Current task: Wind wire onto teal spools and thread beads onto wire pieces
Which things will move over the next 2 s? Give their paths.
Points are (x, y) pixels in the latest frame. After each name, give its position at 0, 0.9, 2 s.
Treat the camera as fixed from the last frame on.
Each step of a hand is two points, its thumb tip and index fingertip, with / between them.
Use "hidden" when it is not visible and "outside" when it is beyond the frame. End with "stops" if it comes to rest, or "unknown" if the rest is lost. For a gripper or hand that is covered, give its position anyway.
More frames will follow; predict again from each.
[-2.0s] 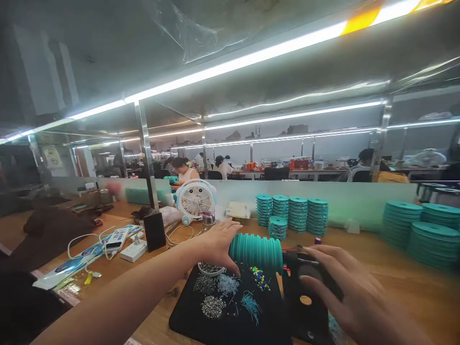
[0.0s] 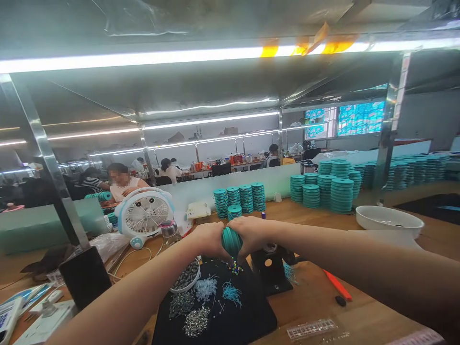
row of teal spools: (231, 240) (230, 239) (240, 234)
left hand: (235, 265)/(225, 237) (235, 263)/(225, 237) (248, 258)/(236, 235)
right hand: (240, 267)/(233, 237) (242, 264)/(234, 236) (251, 256)/(242, 231)

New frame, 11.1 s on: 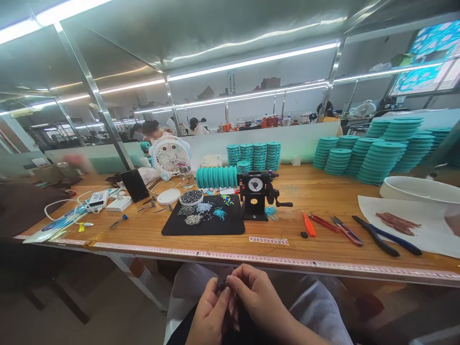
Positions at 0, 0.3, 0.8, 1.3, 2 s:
small dark bundle of wire pieces: (221, 286) (218, 283) (209, 280) stops
left hand: (231, 286)/(231, 289) (228, 283)/(227, 282) (221, 280)/(218, 290) (221, 283)/(220, 294) (221, 282)/(220, 294)
right hand: (227, 275)/(231, 287) (226, 275)/(232, 287) (229, 292)/(235, 307) (230, 287)/(236, 301) (229, 289)/(234, 305)

